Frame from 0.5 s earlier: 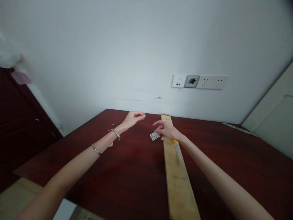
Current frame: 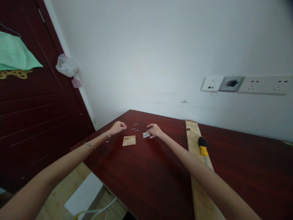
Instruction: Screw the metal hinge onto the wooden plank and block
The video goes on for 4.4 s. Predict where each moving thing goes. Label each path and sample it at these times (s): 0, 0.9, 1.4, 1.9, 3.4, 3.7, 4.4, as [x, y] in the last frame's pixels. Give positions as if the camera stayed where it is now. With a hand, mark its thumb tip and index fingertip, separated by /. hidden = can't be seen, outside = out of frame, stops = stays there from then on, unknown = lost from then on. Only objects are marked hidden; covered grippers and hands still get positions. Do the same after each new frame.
long wooden plank: [201, 164] [201, 164] [201, 164] [201, 164] [201, 164] [201, 164] [167, 113]
metal hinge: [146, 134] [141, 135] [141, 135] [141, 136] hidden hidden [140, 135]
yellow and black screwdriver: [204, 152] [204, 152] [204, 152] [204, 152] [237, 156] [274, 176] [215, 150]
left hand: [127, 128]/[126, 129] [124, 131]/[124, 133] [123, 131]/[124, 133] [124, 131]/[124, 132] [190, 143]/[208, 152] [187, 142]/[205, 151] [140, 112]/[150, 105]
right hand: [147, 132]/[147, 128] [142, 132]/[141, 131] [142, 134]/[141, 132] [142, 135]/[141, 133] [228, 144]/[227, 141] [260, 159]/[257, 153] [207, 141]/[204, 140]

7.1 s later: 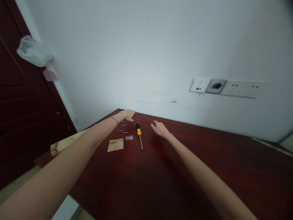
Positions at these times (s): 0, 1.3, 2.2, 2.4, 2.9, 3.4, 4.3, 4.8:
long wooden plank: [81, 135] [104, 126] [104, 126] [104, 126] [104, 126] [104, 126] [104, 126] [103, 123]
left hand: [137, 123]/[136, 115] [176, 137]/[168, 128] unknown
right hand: [150, 124]/[153, 123] [186, 141]/[187, 138] [187, 142]/[187, 139] [187, 142]/[187, 139] [187, 142]/[187, 139] [188, 142]/[187, 139] [158, 118]/[153, 113] [123, 118]/[121, 115]

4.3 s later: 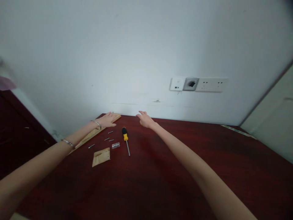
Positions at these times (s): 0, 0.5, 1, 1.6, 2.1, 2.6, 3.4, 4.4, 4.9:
long wooden plank: [87, 138] [82, 138] [82, 140] [85, 127] [125, 123] [171, 151] [187, 163] [185, 161] [185, 161]
right hand: [142, 120]/[136, 116] [107, 125]/[104, 122] unknown

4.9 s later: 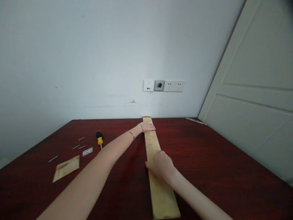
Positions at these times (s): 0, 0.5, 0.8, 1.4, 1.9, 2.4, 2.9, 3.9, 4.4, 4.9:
small wooden block: [67, 168] [67, 168] [67, 168] [67, 168] [67, 168] [67, 170] [72, 159] [139, 137] [137, 142] [137, 144]
left hand: [151, 129]/[155, 131] [150, 129]/[154, 131] [146, 128]/[153, 126] [99, 127]/[105, 120] [49, 184]/[60, 162] [56, 187]/[65, 163] [61, 171]/[74, 151] [136, 144]/[138, 134] [135, 151]/[134, 140] [136, 153]/[135, 142]
right hand: [147, 161]/[157, 159] [147, 162]/[157, 159] [146, 160]/[157, 159] [125, 141]/[124, 133] [76, 180]/[73, 154] [74, 179]/[72, 157] [81, 165]/[78, 145] [144, 142]/[142, 127] [146, 151]/[145, 129] [151, 154]/[149, 131]

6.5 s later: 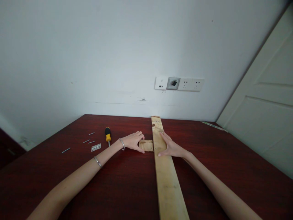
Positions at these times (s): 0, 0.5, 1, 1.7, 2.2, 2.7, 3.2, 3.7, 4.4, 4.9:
left hand: [144, 155]/[143, 142] [143, 155]/[143, 142] [143, 142]/[143, 131] [100, 135]/[103, 134] [86, 151]/[87, 152] [90, 149]/[91, 152] [89, 152]/[92, 149] [90, 154]/[93, 149] [87, 154]/[90, 148] [86, 155]/[90, 148]
right hand: [158, 156]/[160, 132] [159, 156]/[160, 133] [160, 145]/[162, 129] [142, 136]/[141, 126] [103, 145]/[101, 143] [105, 140]/[100, 139] [101, 146]/[102, 137] [98, 147]/[101, 137] [100, 146]/[102, 136] [101, 145]/[101, 135]

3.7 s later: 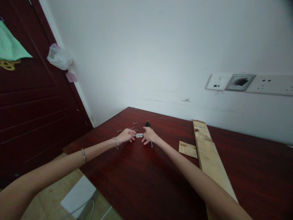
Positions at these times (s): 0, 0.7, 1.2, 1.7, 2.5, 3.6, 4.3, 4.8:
metal hinge: [140, 135] [140, 135] [139, 134] [139, 133] [149, 129] [205, 129] [203, 127] [200, 126]
left hand: [135, 138]/[137, 135] [134, 137]/[135, 133] [133, 137]/[135, 133] [134, 137]/[135, 133] [146, 135]/[151, 123] [201, 135]/[210, 123] [203, 132]/[210, 123] [200, 131]/[207, 123]
right hand: [141, 135]/[143, 127] [143, 134]/[144, 126] [143, 133]/[142, 125] [144, 133]/[143, 124] [153, 126]/[152, 109] [211, 124]/[212, 99] [210, 122]/[210, 104] [204, 125]/[198, 124]

